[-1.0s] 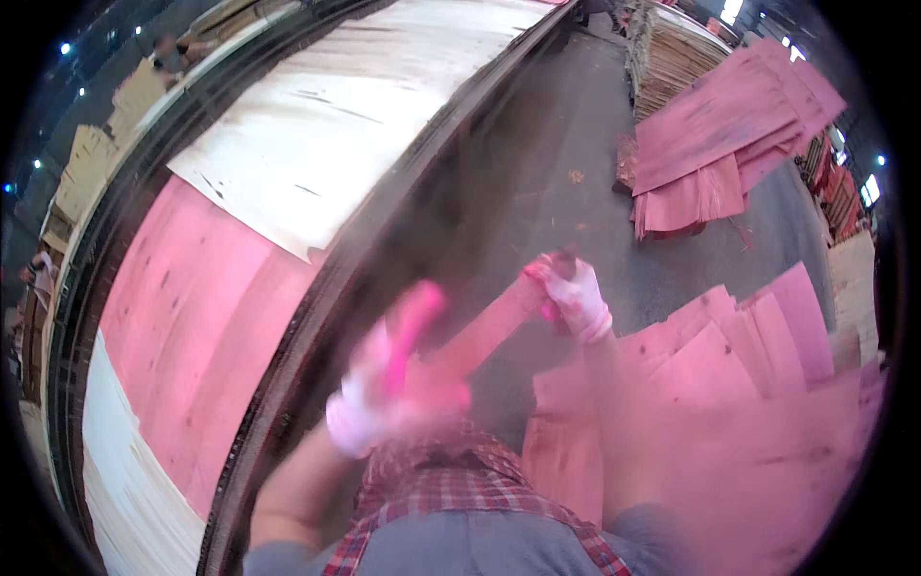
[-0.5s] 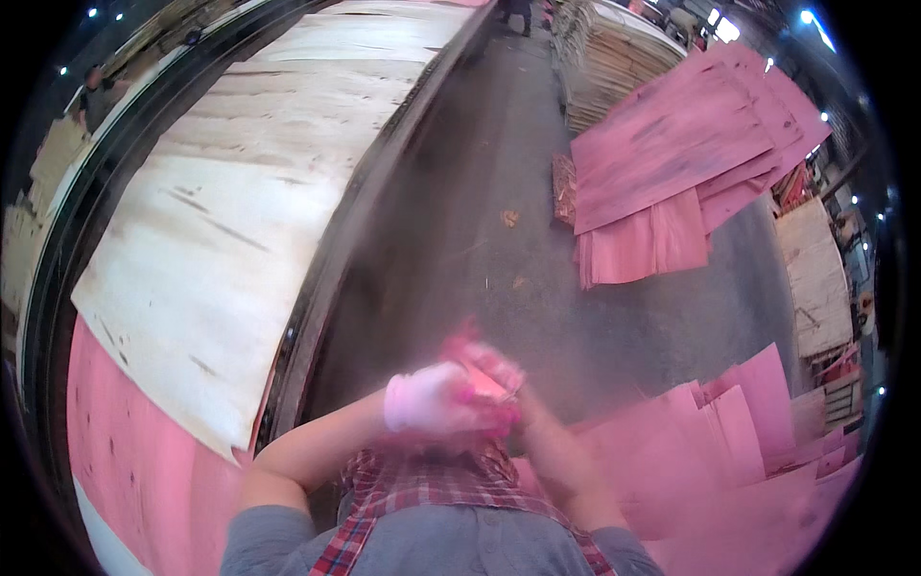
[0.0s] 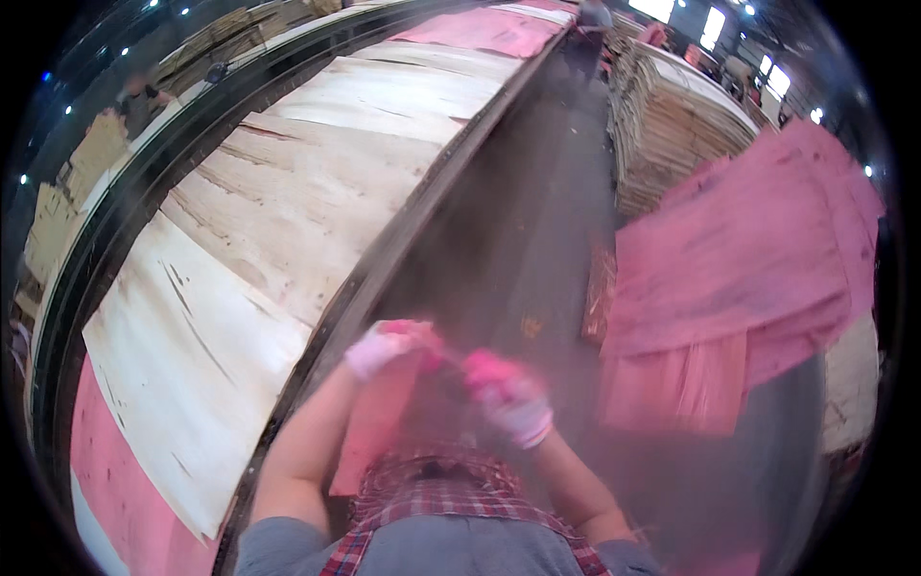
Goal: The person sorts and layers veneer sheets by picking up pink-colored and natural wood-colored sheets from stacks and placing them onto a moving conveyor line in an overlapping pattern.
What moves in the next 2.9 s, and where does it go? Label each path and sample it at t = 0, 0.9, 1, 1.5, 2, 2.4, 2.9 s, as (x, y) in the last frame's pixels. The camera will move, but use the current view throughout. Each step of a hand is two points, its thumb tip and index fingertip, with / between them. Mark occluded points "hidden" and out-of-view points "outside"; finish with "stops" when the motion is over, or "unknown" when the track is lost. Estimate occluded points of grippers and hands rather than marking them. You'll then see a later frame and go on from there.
long pink veneer strip: (377, 413) (412, 190) (416, 175) (430, 164) (444, 154) (419, 207) (368, 323)
short pink veneer piece: (458, 359) (493, 128) (479, 123) (450, 129) hidden hidden hidden
small dark utility knife: hidden (517, 142) (501, 132) (458, 128) (449, 99) (387, 167) (283, 279)
left hand: (413, 338)/(424, 333) (434, 140)/(432, 144) (434, 132)/(431, 134) (440, 137)/(436, 137) (427, 123)/(430, 127) (363, 229)/(363, 212) (360, 328)/(354, 329)
right hand: (494, 368)/(490, 362) (505, 135)/(504, 141) (492, 126)/(492, 133) (455, 128)/(455, 135) (446, 105)/(439, 114) (390, 178)/(379, 183) (295, 287)/(299, 302)

